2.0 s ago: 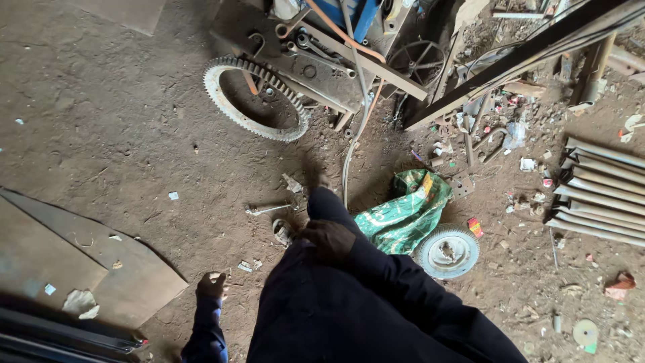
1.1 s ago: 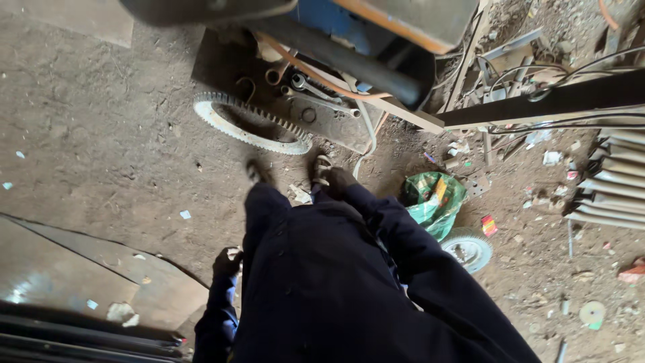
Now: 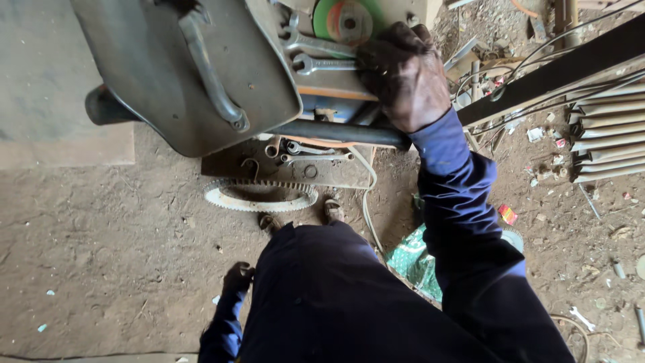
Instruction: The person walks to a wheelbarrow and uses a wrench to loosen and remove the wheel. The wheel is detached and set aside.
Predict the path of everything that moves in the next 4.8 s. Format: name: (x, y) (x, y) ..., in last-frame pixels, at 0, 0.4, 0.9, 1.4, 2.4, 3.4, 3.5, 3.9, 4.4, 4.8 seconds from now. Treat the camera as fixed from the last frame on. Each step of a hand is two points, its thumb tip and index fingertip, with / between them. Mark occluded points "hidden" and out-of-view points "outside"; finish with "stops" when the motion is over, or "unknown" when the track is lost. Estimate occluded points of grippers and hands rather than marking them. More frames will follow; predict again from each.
silver open-ended wrench: (338, 65) (357, 19) (374, 32) (473, 135) hidden hidden hidden (414, 246) (378, 276) (413, 297)
left hand: (259, 258)/(252, 254) (261, 254)/(253, 253) (270, 238)/(264, 236) (272, 222)/(269, 221) (423, 218)/(422, 212) (467, 207)/(470, 199) (487, 210)/(491, 200) (573, 198)/(575, 186) (463, 219)/(465, 209) (485, 240)/(491, 230)
right hand: (370, 66)/(368, 50) (414, 19)/(410, 23) (433, 38)/(424, 46) (557, 122)/(526, 124) (454, 289)/(456, 289) (426, 270)/(431, 267) (434, 270)/(439, 266) (444, 268)/(448, 267) (402, 294)/(407, 296) (450, 308)/(450, 309)

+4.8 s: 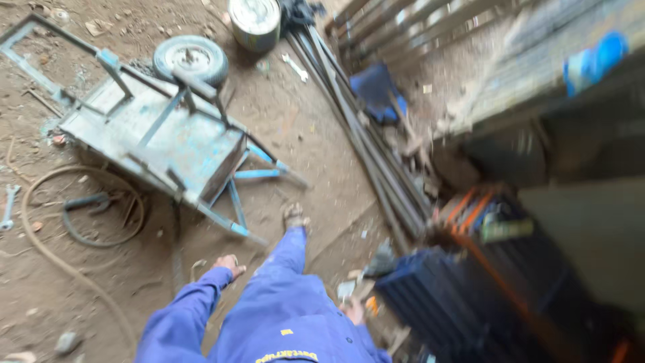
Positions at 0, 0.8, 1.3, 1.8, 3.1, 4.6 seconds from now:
silver open-ended wrench: (360, 286) (340, 186) hidden hidden hidden (261, 171)
wheelbarrow wheel with grey treaded tyre: (190, 63) (190, 63) (190, 63) (190, 63) (310, 180) (271, 205)
left hand: (251, 266)/(239, 261) (260, 284)/(245, 302) (343, 267)/(342, 284) (333, 214)/(341, 215) (284, 215)/(285, 237) (235, 209)/(251, 242)
right hand: (335, 291)/(338, 278) (331, 202)/(329, 186) (342, 149)/(332, 156) (216, 10)/(212, 41) (247, 105)/(254, 110) (258, 163)/(264, 157)

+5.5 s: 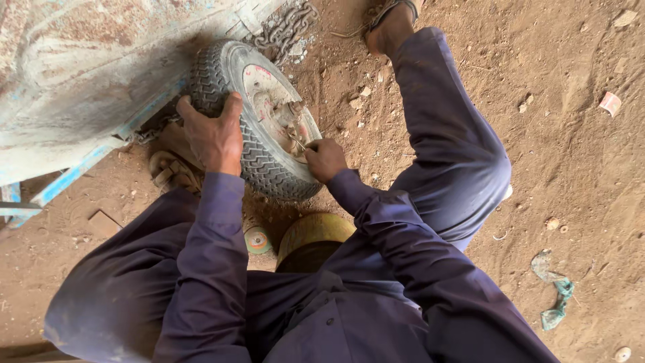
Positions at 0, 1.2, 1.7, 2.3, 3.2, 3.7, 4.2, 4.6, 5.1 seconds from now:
silver open-ended wrench: (301, 144) (311, 143) (304, 136) (302, 131) (305, 128) (300, 123) (301, 130) (301, 116) (302, 114)
wheelbarrow wheel with grey treaded tyre: (258, 121) (263, 129) (264, 116) (271, 94) (268, 89) (264, 88) (278, 117) (263, 96) (266, 94)
left hand: (237, 93)/(183, 96) (252, 98)/(192, 99) (282, 109)/(198, 94) (288, 95)/(217, 52) (292, 88)/(212, 57) (282, 83)/(210, 47) (277, 74)/(233, 70) (274, 88)/(206, 45) (265, 81)/(203, 37)
right hand: (311, 149)/(308, 150) (315, 140)/(316, 146) (307, 139)/(312, 147) (308, 133)/(315, 153) (309, 128)/(314, 135) (301, 127)/(314, 134) (302, 129)/(312, 143) (305, 123)/(314, 127) (336, 119)/(343, 130)

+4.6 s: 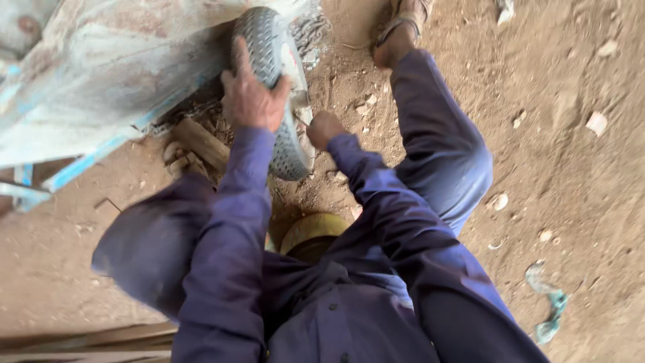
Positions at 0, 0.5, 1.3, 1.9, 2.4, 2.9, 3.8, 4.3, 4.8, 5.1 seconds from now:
silver open-ended wrench: (303, 121) (305, 115) (309, 100) (301, 120) (303, 91) (295, 96) (307, 135) (303, 125) stops
wheelbarrow wheel with grey treaded tyre: (273, 93) (276, 90) (268, 100) (267, 104) (267, 95) (263, 100) (259, 97) (263, 90) stops
left hand: (284, 83)/(230, 43) (276, 79)/(227, 37) (272, 67)/(205, 24) (271, 81)/(216, 45) (271, 76)/(215, 39) (270, 77)/(215, 40) (264, 73)/(205, 45) (268, 68)/(210, 42) stops
right hand: (307, 127)/(314, 132) (335, 123)/(341, 135) (322, 92)/(327, 100) (311, 102)/(318, 109) (308, 89)/(313, 93) (303, 97)/(302, 93) (318, 136)/(317, 141) (312, 141)/(311, 134) (313, 135)/(315, 137) (314, 135)/(314, 135)

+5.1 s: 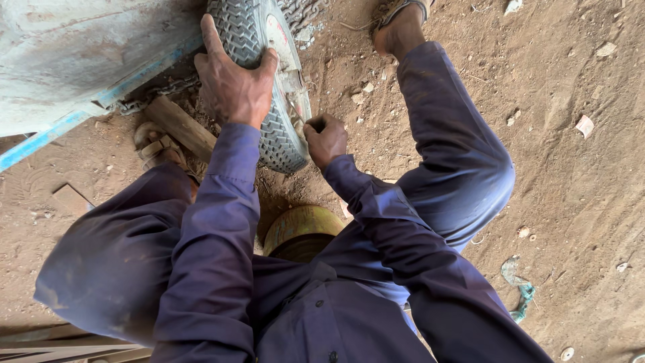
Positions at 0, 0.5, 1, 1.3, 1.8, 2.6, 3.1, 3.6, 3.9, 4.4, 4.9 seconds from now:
silver open-ended wrench: (299, 118) (300, 113) (305, 114) (301, 130) (304, 128) (315, 130) (317, 132) (313, 117) (315, 106) (316, 92) (315, 133)
wheelbarrow wheel with grey treaded tyre: (261, 79) (260, 77) (265, 90) (269, 126) (264, 104) (263, 86) (273, 91) (275, 99) (272, 103) (268, 109) (262, 115)
left hand: (268, 51)/(198, 12) (270, 57)/(198, 15) (274, 76)/(194, 51) (263, 112)/(189, 99) (262, 102)/(190, 98) (268, 98)/(195, 80) (279, 105)/(208, 81) (268, 104)/(201, 88) (270, 103)/(202, 85) (267, 105)/(198, 92) (267, 107)/(196, 97)
right hand: (309, 126)/(309, 126) (308, 123)/(308, 122) (303, 116)/(312, 124) (303, 133)/(313, 141) (315, 125)/(322, 144) (323, 120)/(328, 129) (327, 118)/(331, 122) (318, 110)/(329, 123) (324, 104)/(333, 115) (324, 78)/(336, 82) (333, 140)/(335, 145)

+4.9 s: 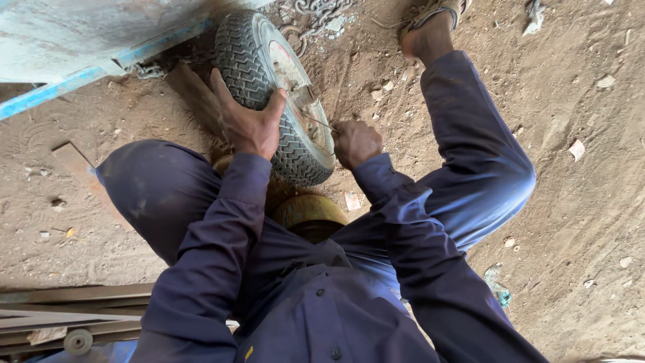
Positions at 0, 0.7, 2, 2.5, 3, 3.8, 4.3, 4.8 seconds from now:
wheelbarrow wheel with grey treaded tyre: (275, 98) (277, 99) (275, 101) (271, 97) (272, 91) (278, 86) (282, 80) (289, 76)
left hand: (281, 91)/(210, 69) (283, 92)/(211, 71) (280, 92)/(207, 70) (278, 89)/(205, 67) (281, 89)/(207, 69) (282, 84)/(208, 61) (285, 83)/(217, 45) (292, 88)/(230, 47)
right hand: (338, 133)/(338, 137) (322, 132)/(319, 139) (340, 134)/(333, 139) (327, 136)/(323, 129) (316, 136)/(314, 130) (316, 124)/(324, 142) (317, 125)/(324, 143) (338, 120)/(340, 135)

